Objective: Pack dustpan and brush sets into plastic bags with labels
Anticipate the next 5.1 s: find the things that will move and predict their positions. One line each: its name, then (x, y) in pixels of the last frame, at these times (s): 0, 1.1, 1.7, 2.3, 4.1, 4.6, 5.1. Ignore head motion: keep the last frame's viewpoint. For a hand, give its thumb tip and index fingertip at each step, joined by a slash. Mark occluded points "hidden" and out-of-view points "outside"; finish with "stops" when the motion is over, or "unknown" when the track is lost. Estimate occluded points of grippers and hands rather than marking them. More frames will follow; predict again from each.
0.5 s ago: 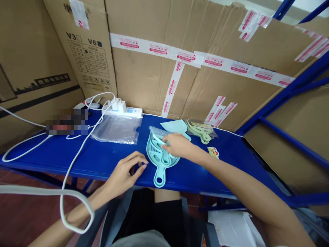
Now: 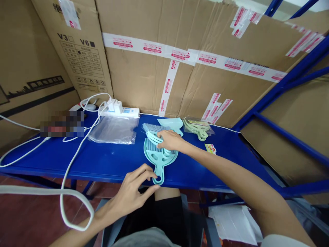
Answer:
bunch of light blue hand brushes: (156, 136) (153, 157) (157, 161) (152, 164) (208, 120) (207, 118) hidden
light blue dustpan: (160, 154) (165, 163) (161, 171) (162, 171) (172, 114) (173, 120) (172, 122)
left hand: (157, 185)/(158, 181) (163, 200)/(162, 204) (166, 208)/(165, 208) (166, 214)/(165, 215) (170, 140)/(165, 141) (180, 134)/(175, 133) (173, 135)/(169, 130)
right hand: (158, 147)/(159, 140) (157, 182)/(157, 179) (167, 177)/(161, 170) (155, 187)/(155, 175) (199, 127)/(199, 127) (198, 128)/(198, 128) unknown

